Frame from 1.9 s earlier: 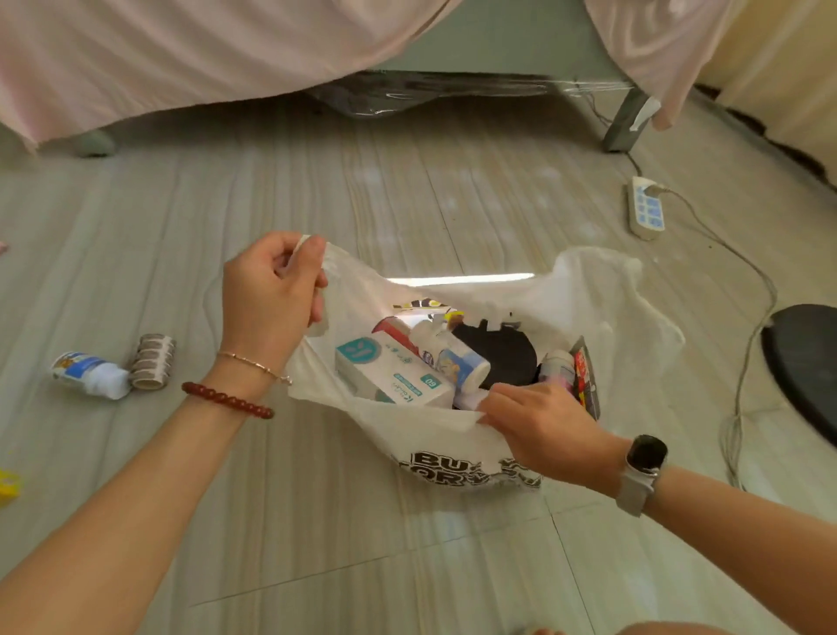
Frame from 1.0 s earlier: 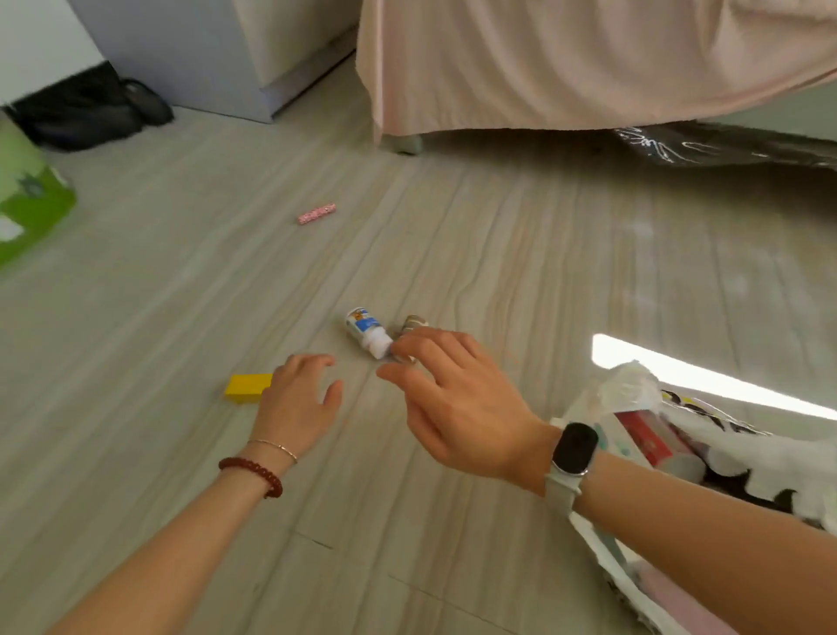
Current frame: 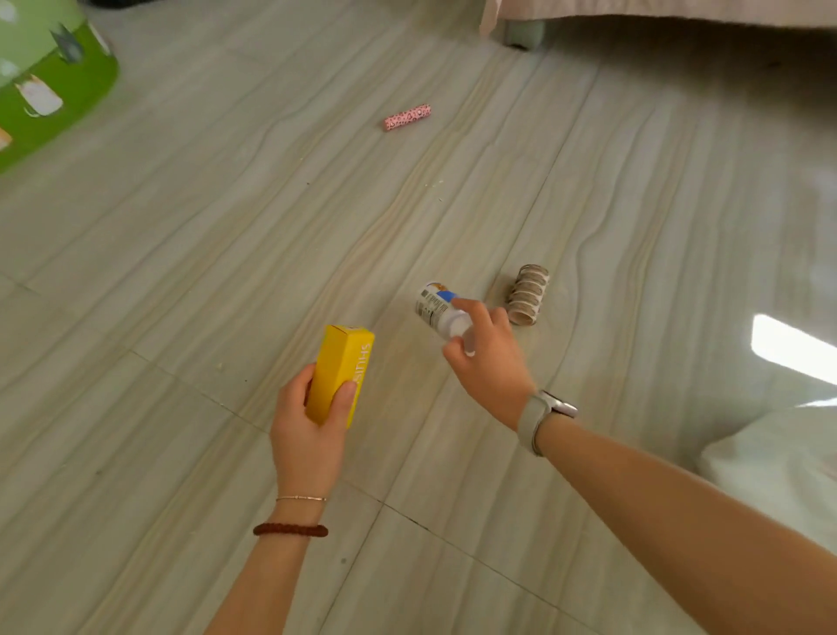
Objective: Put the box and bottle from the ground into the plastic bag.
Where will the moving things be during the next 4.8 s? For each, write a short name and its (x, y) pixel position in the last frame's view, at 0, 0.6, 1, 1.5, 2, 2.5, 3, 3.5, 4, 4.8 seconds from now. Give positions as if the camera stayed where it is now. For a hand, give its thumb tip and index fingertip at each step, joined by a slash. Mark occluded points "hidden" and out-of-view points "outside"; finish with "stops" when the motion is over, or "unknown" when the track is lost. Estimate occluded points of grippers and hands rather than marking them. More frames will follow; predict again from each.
yellow box: (340, 374) outside outside outside stops
white bottle with blue label: (445, 312) outside outside outside hidden hidden hidden hidden hidden hidden
brown and white striped cylinder: (527, 295) (527, 295) (527, 295) (527, 295) (527, 295) (530, 287) (570, 276) hidden hidden (488, 75)
left hand: (357, 380)/(324, 362) outside outside outside (532, 300)/(508, 247) (443, 387)/(406, 335) (408, 343)/(380, 309) unknown

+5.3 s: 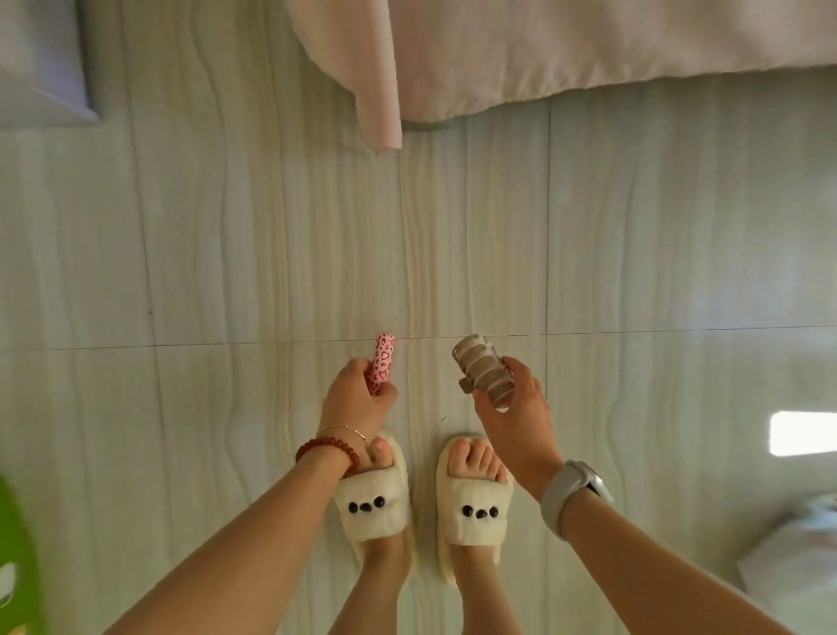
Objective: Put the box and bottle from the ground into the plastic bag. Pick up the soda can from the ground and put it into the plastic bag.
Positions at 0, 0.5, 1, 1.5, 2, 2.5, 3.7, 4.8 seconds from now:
brown and white striped cylinder: (484, 371) outside outside outside stops
pink leopard-print tube: (381, 361) outside outside outside (795, 620) stops

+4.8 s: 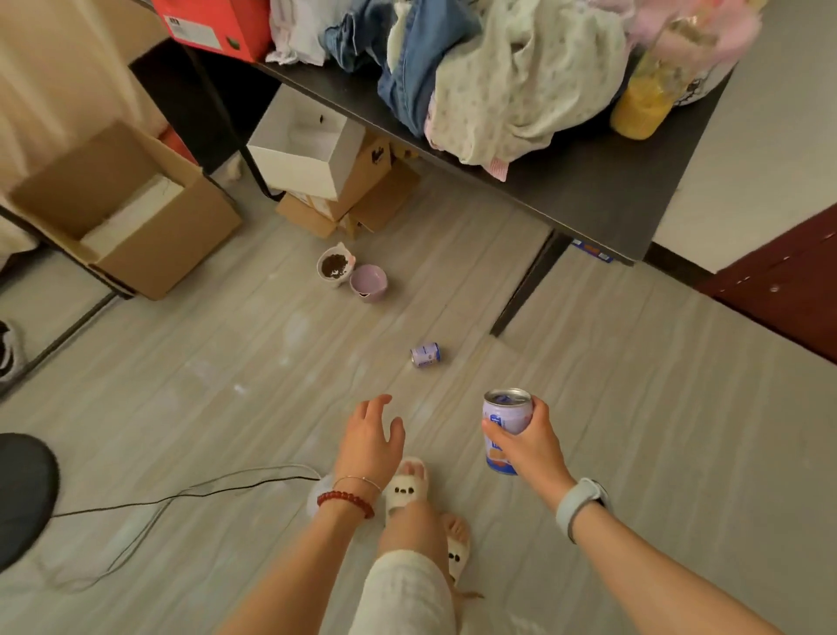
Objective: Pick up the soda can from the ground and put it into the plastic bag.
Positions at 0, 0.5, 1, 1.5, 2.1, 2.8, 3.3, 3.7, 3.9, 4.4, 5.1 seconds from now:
lavender and blue soda can: (506, 429) (449, 330) (445, 335) (312, 305) outside outside outside outside outside outside outside
lavender and blue soda can: (424, 354) (424, 354) (423, 349) (257, 346) outside outside outside outside outside outside outside
left hand: (395, 417)/(388, 394) (392, 339)/(382, 331) (424, 358)/(413, 345) (272, 335)/(244, 349) outside outside outside outside outside outside outside
right hand: (481, 421)/(513, 396) (431, 324)/(448, 313) (428, 336)/(441, 320) (291, 311)/(300, 284) outside outside outside outside outside outside outside

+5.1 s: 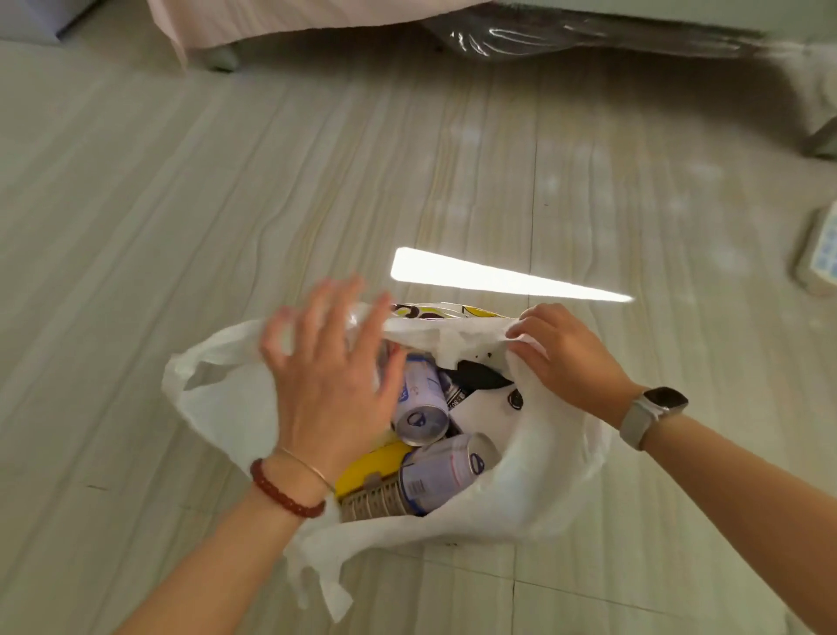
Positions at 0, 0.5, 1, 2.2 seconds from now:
white plastic bag with printed lettering: (418, 432) (438, 436) (391, 393) (317, 402)
left hand: (399, 347)/(377, 295) (351, 314)/(333, 336) (170, 173)/(187, 220) (234, 339)/(190, 251)
right hand: (505, 339)/(505, 334) (526, 364)/(533, 375) (454, 168)/(423, 169) (325, 304)/(332, 297)

